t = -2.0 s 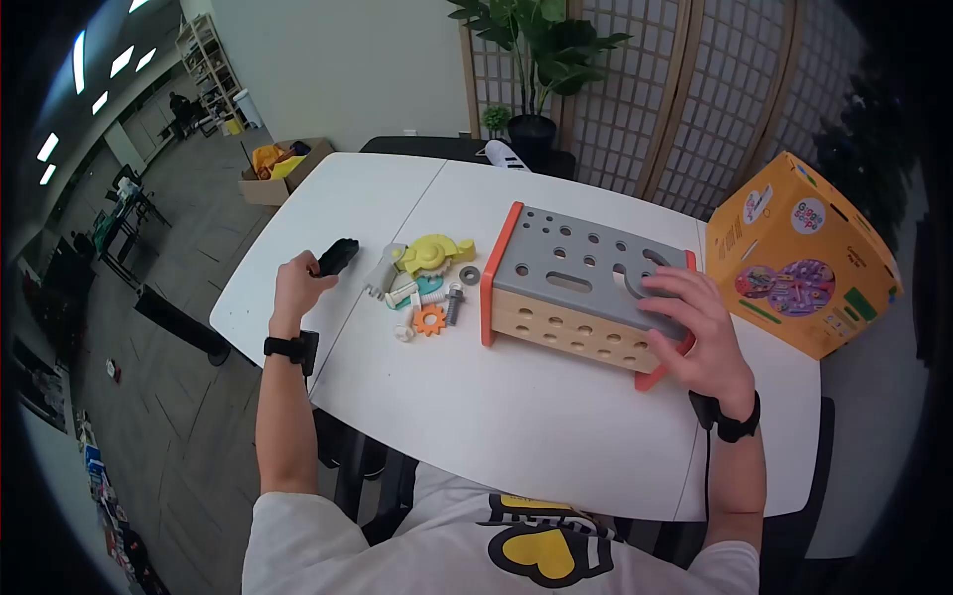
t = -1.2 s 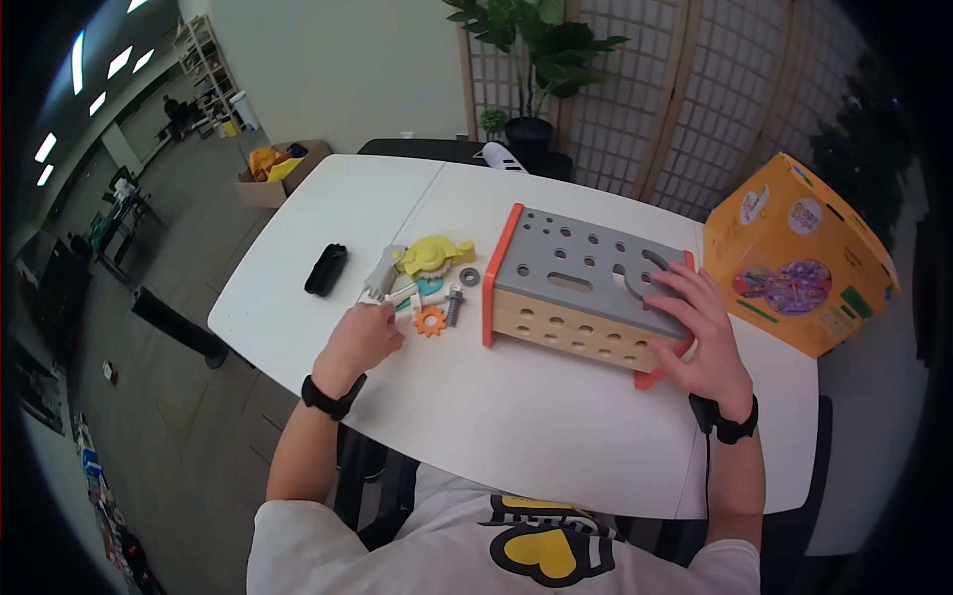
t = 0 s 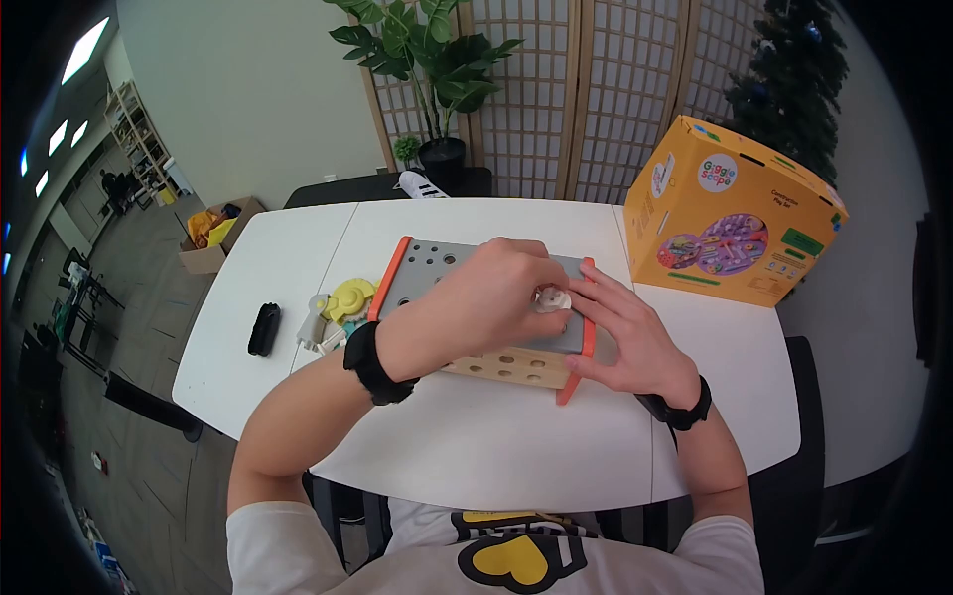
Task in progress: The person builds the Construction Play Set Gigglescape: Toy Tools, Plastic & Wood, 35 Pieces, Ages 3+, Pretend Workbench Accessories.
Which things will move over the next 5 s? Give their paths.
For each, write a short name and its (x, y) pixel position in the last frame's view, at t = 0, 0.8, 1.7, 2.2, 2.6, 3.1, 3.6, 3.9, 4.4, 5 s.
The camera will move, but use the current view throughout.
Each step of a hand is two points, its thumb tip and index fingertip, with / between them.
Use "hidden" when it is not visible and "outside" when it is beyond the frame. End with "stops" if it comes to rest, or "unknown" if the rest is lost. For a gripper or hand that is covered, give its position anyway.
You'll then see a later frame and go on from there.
white toy bolt: (551, 300) (559, 319) hidden hidden hidden hidden (567, 320) stops
left hand: (560, 316)/(558, 291) (547, 317)/(564, 315) (566, 309)/(570, 301) (563, 312)/(567, 298) (572, 314)/(576, 305) (573, 319)/(573, 310) (561, 323)/(570, 314) (556, 322)/(563, 310) (551, 321)/(566, 311) (553, 331)/(569, 320)

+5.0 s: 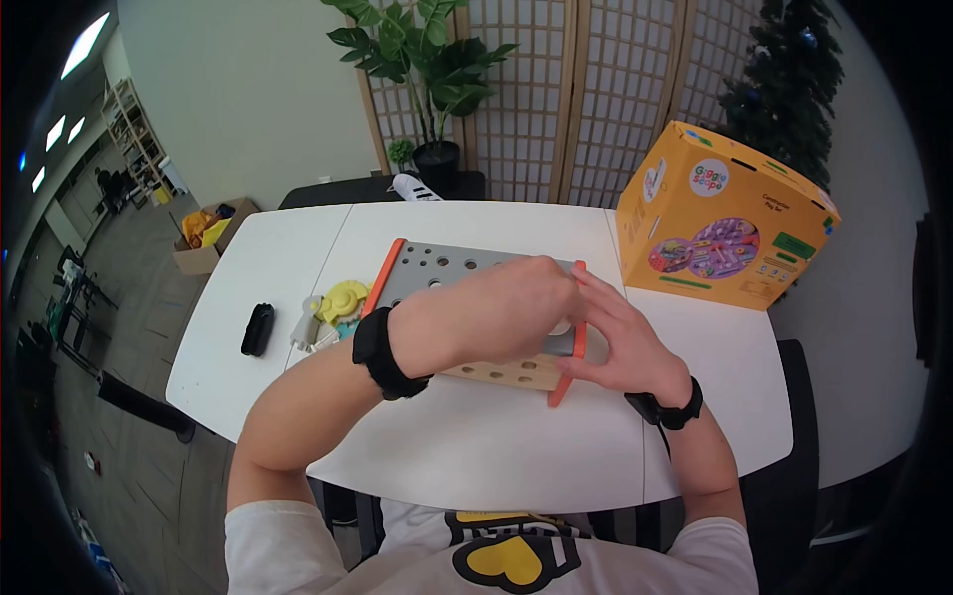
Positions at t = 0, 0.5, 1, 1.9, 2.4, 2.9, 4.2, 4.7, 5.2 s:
left hand: (546, 332)/(562, 321) (543, 328)/(552, 321) (549, 321)/(545, 314) (560, 334)/(566, 330) (549, 337)/(556, 337) (541, 332)/(557, 332) (526, 337)/(558, 324) (538, 353)/(564, 344) (545, 337)/(538, 328)

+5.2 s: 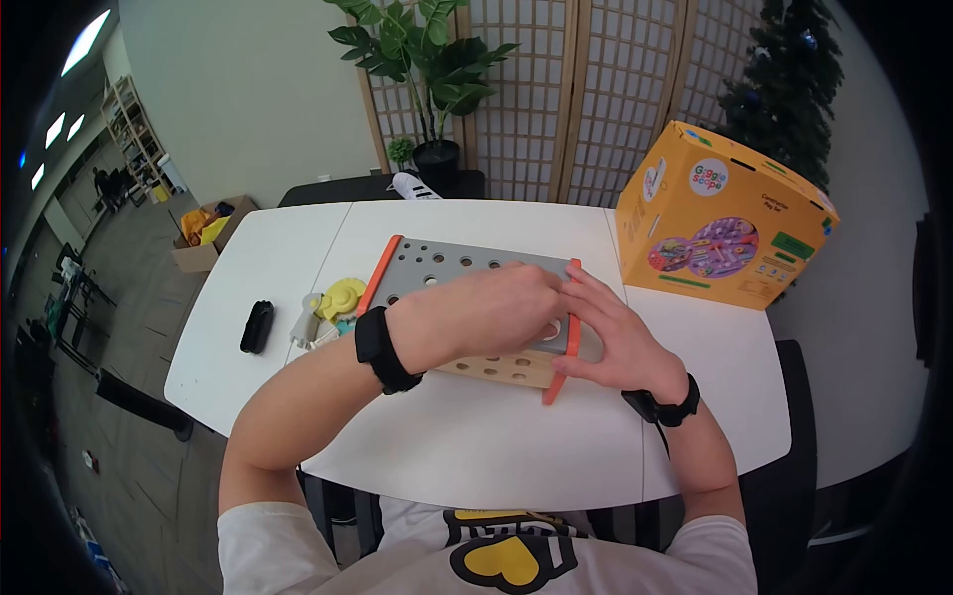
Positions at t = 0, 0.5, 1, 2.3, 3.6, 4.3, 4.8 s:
gray toy bolt: hidden hidden (369, 343) (376, 350) (341, 339) (506, 364) (518, 362)
left hand: (547, 333)/(541, 324) (471, 291)/(470, 275) (351, 331)/(348, 321) (371, 340)/(373, 335) (340, 354)/(344, 328) (492, 403)/(503, 392) (483, 400)/(513, 369)
right hand: (556, 364)/(555, 301) (566, 364)/(555, 300) (578, 359)/(563, 298) (578, 381)/(563, 301) (579, 380)/(564, 300) (580, 376)/(563, 301) (590, 372)/(567, 294)

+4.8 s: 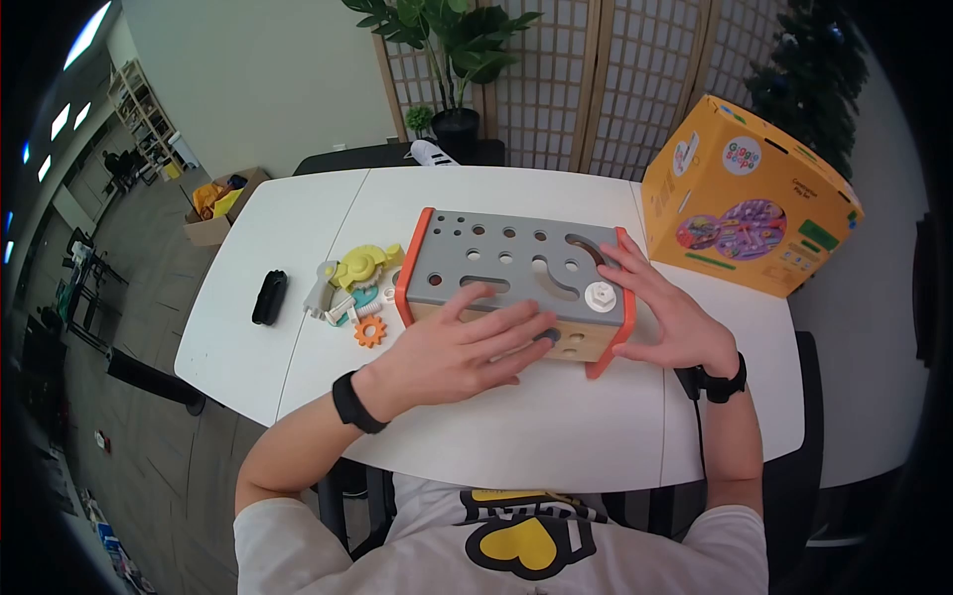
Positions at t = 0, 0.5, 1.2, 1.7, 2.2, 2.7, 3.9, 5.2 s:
wooden toy toolbox with orange ends: (515, 290) (538, 274) (557, 297) (546, 314) (541, 325) (542, 321) (553, 321) (553, 321)
white toy bolt: (600, 296) (618, 255) hidden hidden hidden hidden hidden hidden
gray toy bolt: (548, 336) (578, 307) (571, 241) (529, 250) (500, 298) (490, 301) (503, 303) (513, 302)
gray toy nut: (398, 279) (398, 279) (398, 279) (398, 279) (398, 279) hidden (600, 256) (530, 302)
left hand: (508, 376)/(541, 343) (450, 330)/(481, 317) (456, 349)/(475, 295) (451, 352)/(452, 314) (459, 413)/(460, 385) (403, 290)/(391, 285) (493, 287)/(474, 277) (500, 292)/(484, 297)
right hand: (619, 349)/(600, 266) (618, 341)/(613, 301) (664, 272)/(664, 224) (630, 225)/(621, 195) (531, 196)/(528, 195) (533, 218)/(522, 198) (602, 260)/(607, 252) (530, 297)/(535, 298)

